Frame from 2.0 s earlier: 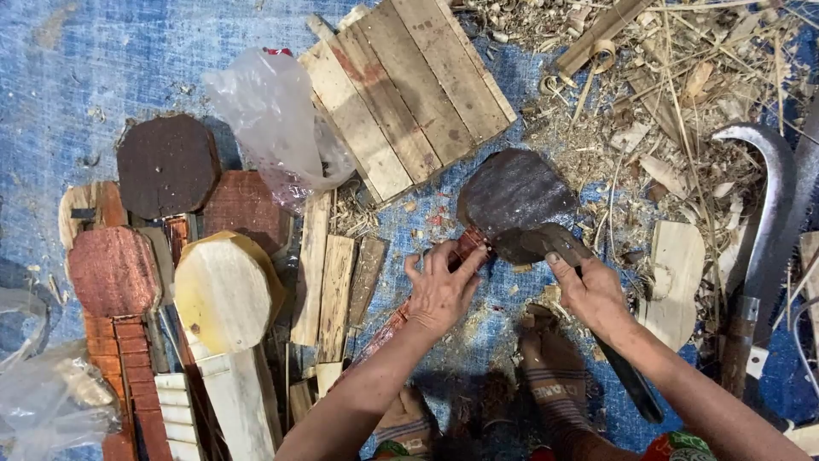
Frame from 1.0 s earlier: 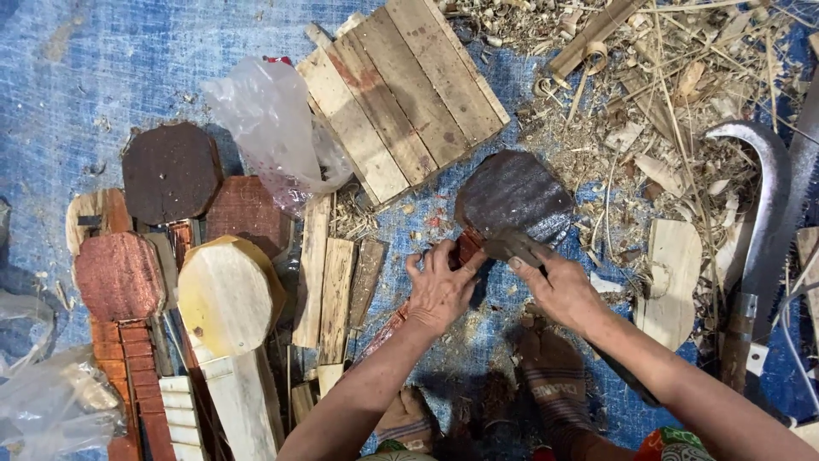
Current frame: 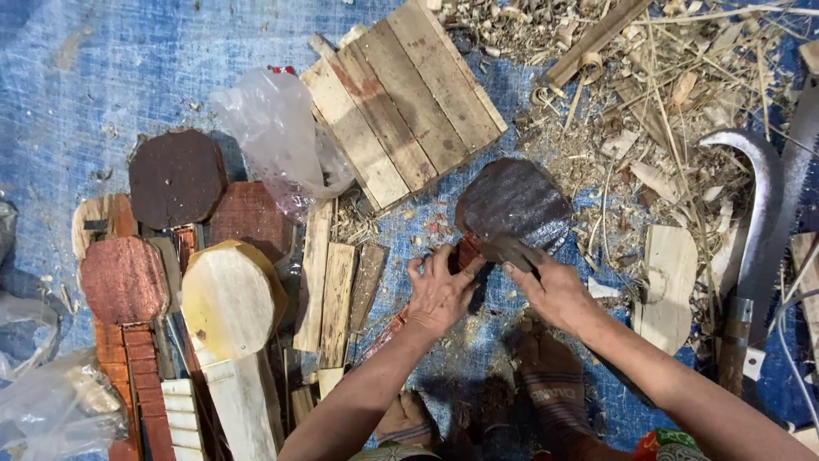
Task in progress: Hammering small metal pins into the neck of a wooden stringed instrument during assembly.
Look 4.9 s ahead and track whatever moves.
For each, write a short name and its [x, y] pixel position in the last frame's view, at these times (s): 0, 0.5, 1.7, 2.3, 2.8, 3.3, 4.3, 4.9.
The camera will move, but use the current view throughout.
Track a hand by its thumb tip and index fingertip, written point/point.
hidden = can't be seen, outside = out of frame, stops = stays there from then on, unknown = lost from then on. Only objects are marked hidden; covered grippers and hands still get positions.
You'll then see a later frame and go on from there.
claw hammer with black handle: [540, 274] [539, 276] [578, 309] [544, 290] [537, 280] [537, 285] [558, 288] [556, 289]
left hand: [473, 285]/[482, 259] [473, 285]/[483, 255] [475, 289]/[485, 253] [474, 283]/[482, 255] [476, 288]/[487, 259] [475, 284]/[489, 254] [474, 279]/[458, 237] [476, 285]/[457, 240]
right hand: [509, 263]/[516, 262] [523, 278]/[523, 272] [538, 270]/[536, 282] [516, 285]/[518, 274] [520, 282]/[523, 276] [529, 293]/[524, 265] [518, 275]/[523, 270] [518, 282]/[523, 278]

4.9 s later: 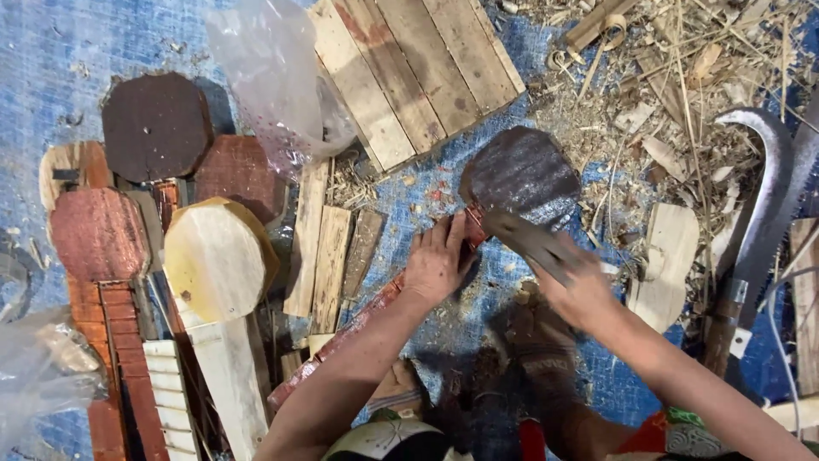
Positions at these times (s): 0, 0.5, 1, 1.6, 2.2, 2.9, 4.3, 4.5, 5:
wooden stringed instrument with dark body and glossy red neck: [472, 228] [472, 228] [474, 224] [475, 227] [473, 225] [475, 227] [475, 230] [493, 247] outside
claw hammer with black handle: [561, 262] [546, 256] [544, 252] [564, 270] [559, 268] [552, 257] [642, 253] [658, 299] outside
left hand: [474, 257]/[459, 210] [471, 261]/[458, 211] [469, 253]/[457, 208] [472, 256]/[456, 209] [470, 254]/[455, 207] [471, 254]/[455, 206] [470, 263]/[457, 211] [494, 286]/[478, 222] outside/[427, 451]
right hand: [522, 255]/[527, 250] [519, 261]/[517, 261] [525, 245]/[525, 246] [530, 248]/[527, 255] [520, 256]/[519, 242] [522, 249]/[503, 226] [627, 226]/[652, 207] [651, 218]/[674, 208] outside

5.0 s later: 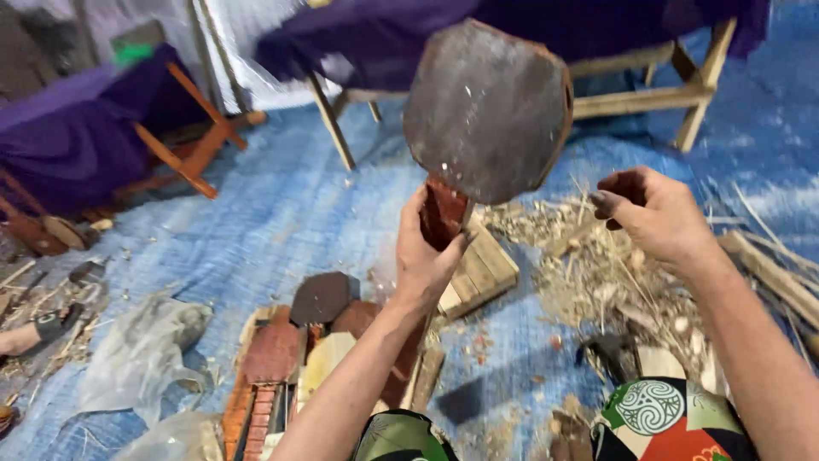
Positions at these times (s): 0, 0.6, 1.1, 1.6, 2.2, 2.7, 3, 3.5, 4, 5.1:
wooden stringed instrument with dark body and glossy red neck: [444, 209] [350, 200] [391, 143] [339, 159] [282, 209] [268, 218] [270, 222] [255, 225] [234, 181] [292, 123]
left hand: [472, 234]/[427, 186] [392, 189]/[315, 197] [418, 200]/[424, 172] [411, 193]/[402, 187] [333, 199]/[332, 193] [256, 238]/[310, 195] [259, 242]/[311, 203] [241, 248]/[289, 200] [307, 221]/[338, 186] [392, 205]/[399, 192]
right hand: [599, 198]/[606, 184] [432, 292]/[435, 224] [442, 254]/[443, 199] [545, 224]/[660, 170] [475, 287]/[489, 218] [475, 304]/[474, 244] [476, 299]/[474, 246] [483, 290]/[487, 240] [468, 276]/[479, 227] [487, 272]/[484, 227]

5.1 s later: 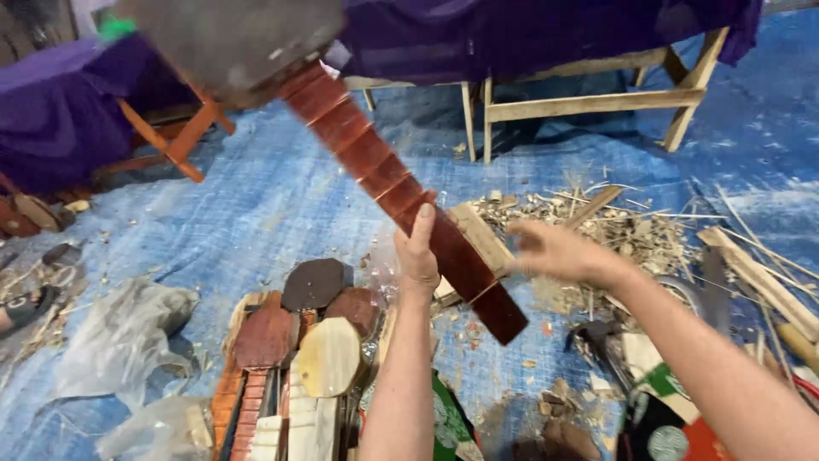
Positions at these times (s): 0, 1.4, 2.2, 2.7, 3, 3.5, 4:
wooden stringed instrument with dark body and glossy red neck: [340, 128] [598, 143] [658, 135] [625, 138] [536, 188] [476, 199] [407, 220]
left hand: [423, 204]/[428, 194] [550, 279]/[529, 231] [555, 281]/[533, 241] [527, 231]/[507, 202] [532, 233]/[504, 200] [539, 228]/[514, 222] [446, 197]/[435, 217]
right hand: [508, 270]/[504, 233] [535, 192]/[551, 162] [602, 165]/[609, 165] [549, 191]/[570, 176] [541, 244]/[543, 204] [516, 261]/[512, 235] [504, 282]/[492, 213]

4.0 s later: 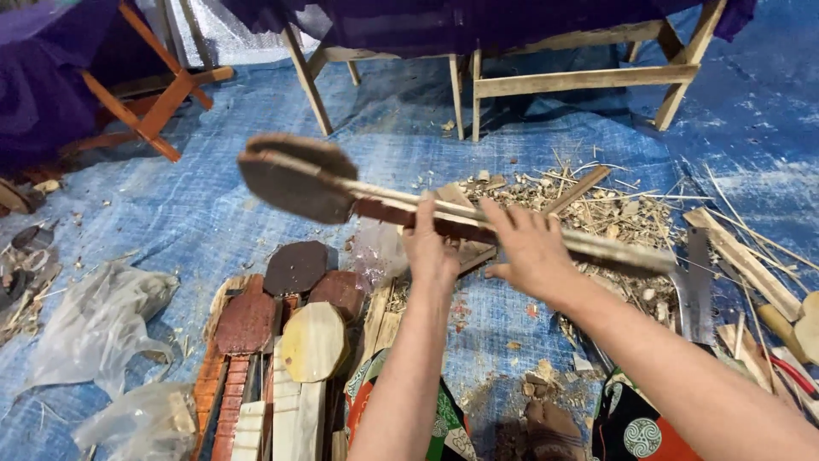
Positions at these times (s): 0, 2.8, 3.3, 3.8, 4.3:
wooden stringed instrument with dark body and glossy red neck: [394, 209] [591, 186] [574, 153] [592, 100] [517, 258]
translucent plastic bag of nails: [377, 250] [377, 250] [377, 250] [383, 229] [393, 244]
left hand: [434, 185]/[423, 205] outside [451, 408]/[447, 411] [397, 222]/[352, 203] [387, 217]/[386, 219]
right hand: [493, 271]/[482, 201] [595, 155]/[603, 144] [533, 169]/[563, 146] [559, 169]/[588, 130] [550, 322]/[565, 296]

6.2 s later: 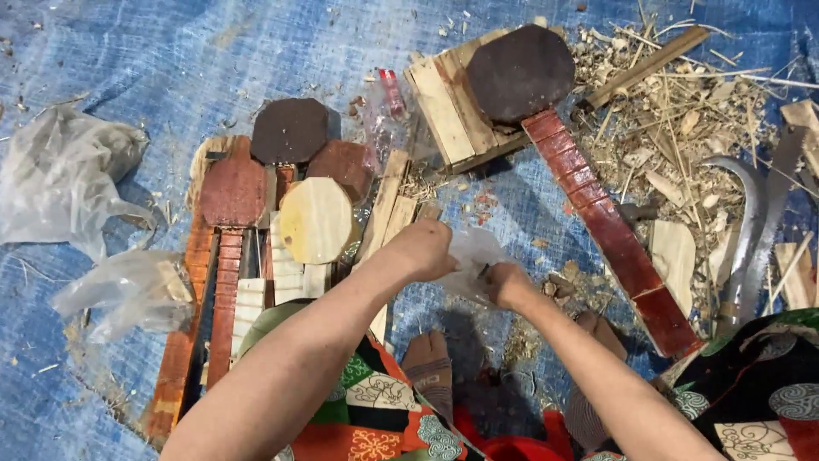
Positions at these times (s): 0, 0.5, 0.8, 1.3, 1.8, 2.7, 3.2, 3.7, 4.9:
translucent plastic bag of nails: [471, 265] [480, 264] [476, 263] [480, 267] [472, 264] [491, 284] stops
handful of small metal nails: hidden hidden hidden [484, 276] [480, 266] [485, 233] [483, 231] [480, 229] [477, 227]
left hand: [455, 266]/[442, 252] [451, 266]/[438, 256] [456, 268]/[440, 258] [454, 267]/[440, 253] [457, 252]/[442, 242] [453, 180]/[451, 170] [496, 243]/[503, 235] [475, 217]/[485, 209] [473, 206]/[481, 203]
right hand: [491, 297]/[489, 284] [481, 246]/[478, 242] [455, 258]/[461, 250] [475, 260]/[477, 263] [484, 245]/[465, 250] [539, 184]/[473, 195] [536, 181]/[479, 198] [544, 183]/[474, 194] [536, 180]/[476, 194]

